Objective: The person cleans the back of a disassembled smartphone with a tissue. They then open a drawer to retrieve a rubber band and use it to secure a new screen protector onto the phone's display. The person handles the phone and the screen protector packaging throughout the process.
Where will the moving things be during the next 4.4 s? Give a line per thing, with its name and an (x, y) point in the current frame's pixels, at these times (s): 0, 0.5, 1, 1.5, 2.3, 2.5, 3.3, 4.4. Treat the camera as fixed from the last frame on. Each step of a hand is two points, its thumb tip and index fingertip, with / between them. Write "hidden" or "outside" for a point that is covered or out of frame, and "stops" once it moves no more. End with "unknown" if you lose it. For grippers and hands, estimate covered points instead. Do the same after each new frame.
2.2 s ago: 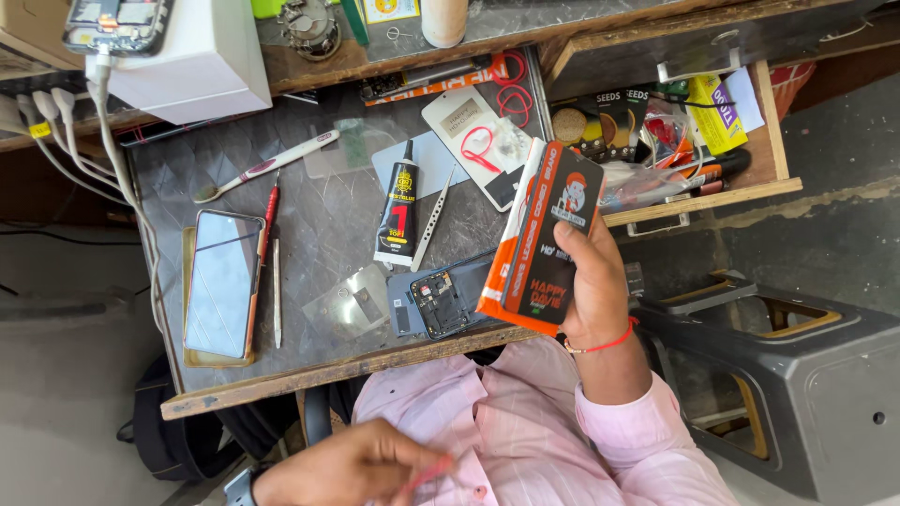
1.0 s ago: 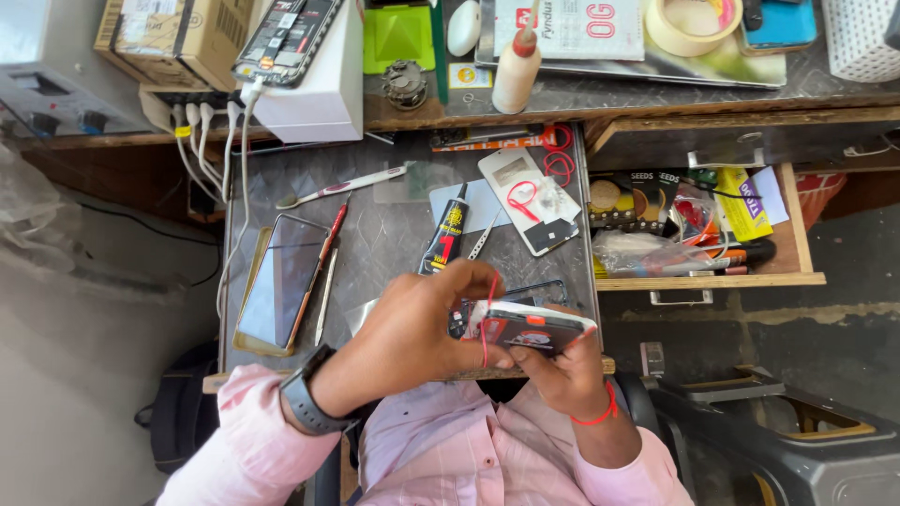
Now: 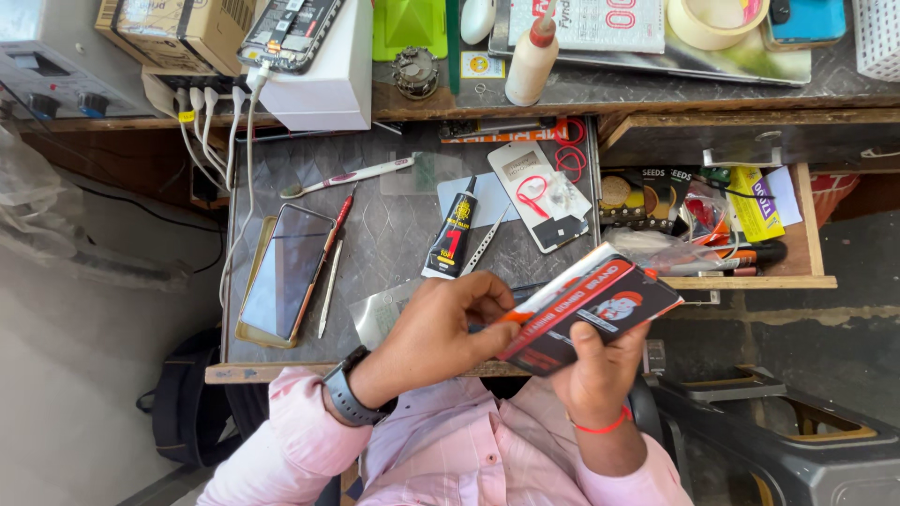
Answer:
orange and black screen package: (588, 309) (626, 319) (569, 340) (548, 347) (525, 354) (513, 340) (562, 291) (562, 283)
red rubber band: (532, 188) (517, 230) (502, 273) (487, 317) (453, 300) (496, 328) hidden hidden
left hand: (513, 330)/(506, 302) (519, 196)/(517, 198) (540, 305)/(547, 293) (478, 312)/(473, 316) (473, 336)/(470, 270) (504, 374)/(495, 296) (512, 329)/(515, 292) (497, 340)/(495, 307)
right hand: (581, 327)/(626, 281) (646, 329)/(659, 288) (592, 335)/(567, 297) (566, 340)/(536, 306) (517, 369)/(503, 332) (507, 361)/(502, 332) (566, 288)/(571, 266) (577, 276)/(577, 249)

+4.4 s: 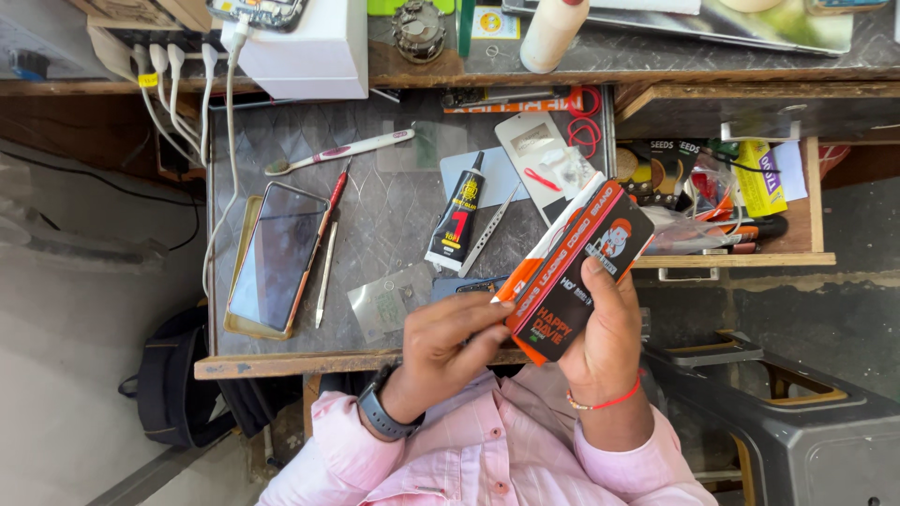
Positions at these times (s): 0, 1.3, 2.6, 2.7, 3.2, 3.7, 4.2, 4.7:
orange and black screen package: (574, 270) (632, 314) (614, 311) (552, 324) (522, 320) (573, 297) (558, 300) (576, 296)
red rubber band: (584, 134) hidden (501, 302) (492, 314) (498, 298) (566, 308) (552, 298) (573, 290)
left hand: (503, 332)/(502, 298) (594, 135)/(580, 129) (406, 295)/(438, 291) (449, 307)/(479, 289) (504, 339)/(500, 259) (523, 361)/(500, 295) (505, 322)/(505, 296) (480, 292)/(492, 284)
right hand: (590, 262)/(589, 231) (647, 324)/(627, 277) (626, 322)/(601, 284) (579, 328)/(558, 285) (510, 341)/(504, 302) (560, 306)/(580, 274) (544, 309)/(559, 283) (573, 301)/(596, 267)

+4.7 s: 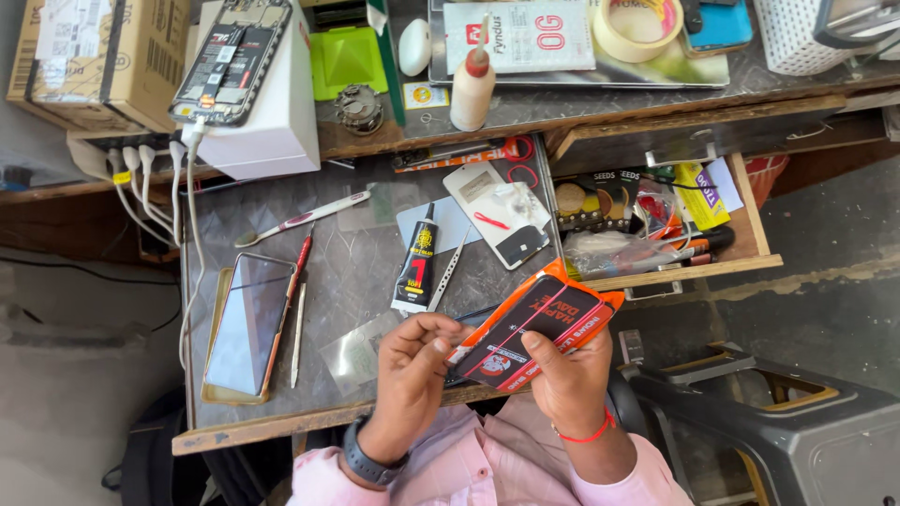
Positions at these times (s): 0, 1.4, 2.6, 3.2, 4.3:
orange and black screen package: (534, 330) (538, 357) (519, 332) (525, 315) (610, 347)
red rubber band: (522, 177) (504, 331) (502, 324) (522, 306) hidden
left hand: (447, 336)/(458, 328) (475, 326)/(476, 336) (489, 377)/(480, 341) (470, 342)/(460, 296) (514, 172)/(517, 165)
right hand: (531, 335)/(548, 301) (551, 352)/(532, 311) (511, 338)/(517, 314) (598, 324)/(558, 281) (609, 372)/(589, 336)

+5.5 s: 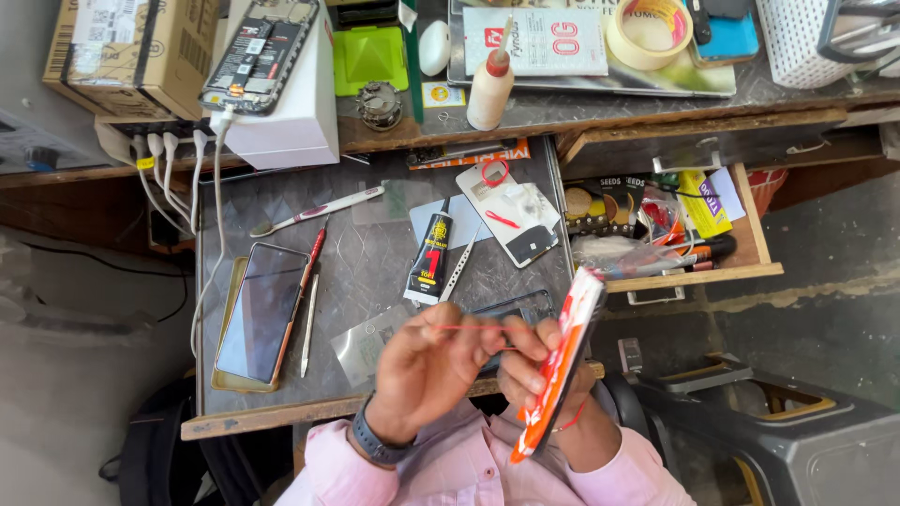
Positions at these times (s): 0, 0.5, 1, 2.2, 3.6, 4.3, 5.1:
orange and black screen package: (560, 365) (503, 353) (501, 349) (495, 350) (502, 332) (486, 352) (449, 370)
red rubber band: (471, 329) (419, 347) (406, 335) (465, 342) (491, 287) (484, 330) hidden
left hand: (425, 330)/(432, 345) (423, 342)/(436, 277) (413, 338)/(430, 315) (478, 405)/(493, 313) (462, 317)/(466, 287) (448, 306)/(437, 303) (444, 416)/(472, 350)
right hand: (578, 373)/(563, 344) (515, 375)/(490, 333) (505, 364)/(491, 340) (517, 371)/(512, 332) (511, 332)/(491, 300) (495, 349)/(480, 320) (473, 340)/(480, 333)

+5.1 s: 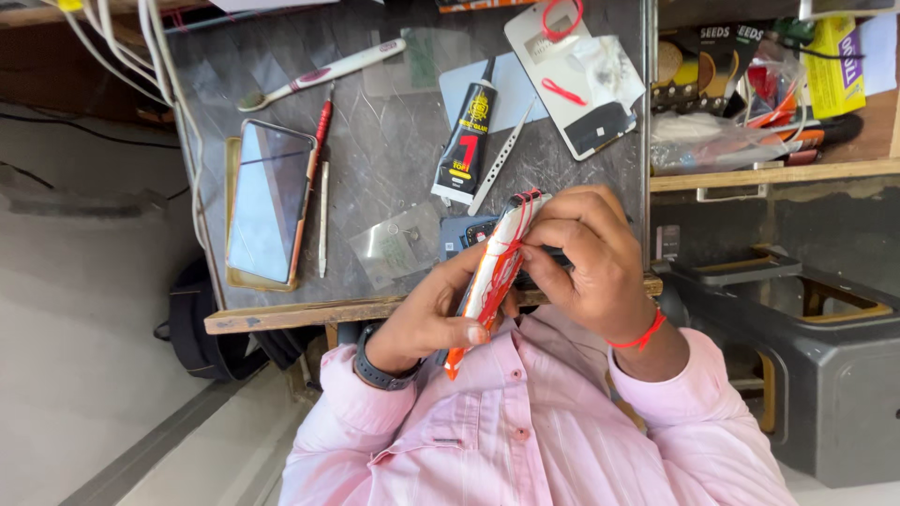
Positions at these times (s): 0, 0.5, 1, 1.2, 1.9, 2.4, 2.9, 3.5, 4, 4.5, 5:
orange and black screen package: (492, 278) (501, 280) (516, 281) (528, 275) (515, 271) (514, 273) (541, 249) (669, 249) (681, 251) (688, 248) (689, 246)
white phone screen panel: (571, 77) (571, 77) (571, 77) (571, 77) (571, 77) (571, 77) (571, 77) (571, 77) (592, 83) (587, 88) (548, 88)
left hand: (484, 334)/(518, 251) (509, 325)/(522, 241) (520, 339)/(520, 231) (529, 332)/(521, 226) (517, 326)/(514, 219) (519, 324)/(519, 222) (553, 327)/(510, 201) (568, 106)/(557, 79) (591, 160)/(669, 79) (592, 105)/(649, 81) (552, 109)/(607, 93)
right hand: (526, 245)/(538, 238) (528, 241)/(535, 229) (569, 219)/(581, 218) (590, 209)/(595, 207) (551, 234)/(566, 226) (533, 243)/(549, 243) (576, 267)/(569, 206) (755, 268)/(651, 189) (764, 275)/(663, 196) (764, 278)/(674, 197) (766, 273)/(676, 195)

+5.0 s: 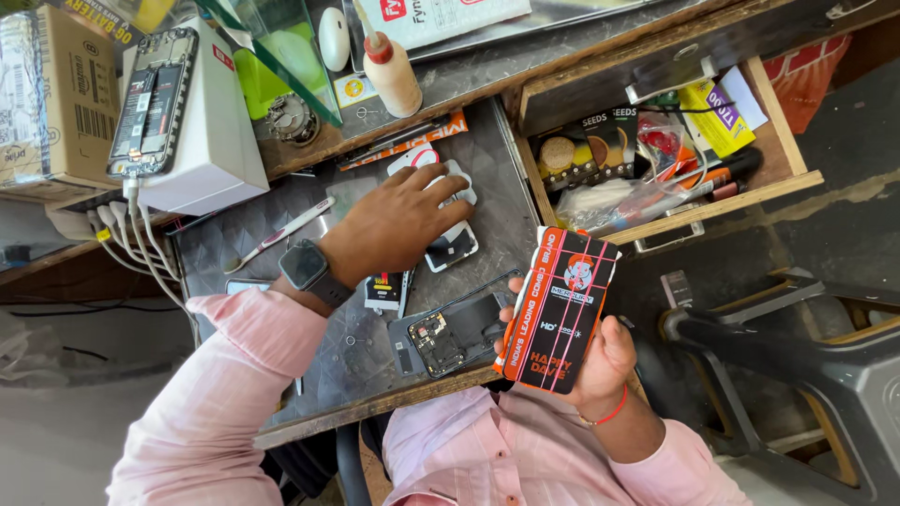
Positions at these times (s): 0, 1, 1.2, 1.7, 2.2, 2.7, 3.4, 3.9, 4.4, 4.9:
orange and black screen package: (557, 309) (439, 288) (419, 287) (403, 289) (395, 298) (392, 306) (396, 312) (424, 337) (389, 344) (364, 352)
red rubber band: hidden hidden hidden hidden (556, 215) (508, 225) (512, 239) (523, 223) stops
left hand: (428, 229)/(464, 208) (435, 344)/(421, 297) (423, 344)/(402, 300) (406, 347)/(385, 304) (398, 354)/(379, 311) (396, 361)/(378, 315) (396, 371)/(380, 321) (411, 390)/(407, 329) (343, 347)/(302, 301) (350, 355)/(274, 304)
right hand: (618, 318)/(538, 270) (645, 175)/(633, 165) (662, 150)/(660, 149) (662, 145)/(666, 140) (572, 208)/(568, 202) (499, 245)/(501, 236) (511, 235)/(504, 215) (473, 250)/(443, 270) (452, 294)/(427, 296) (444, 340)/(394, 339)

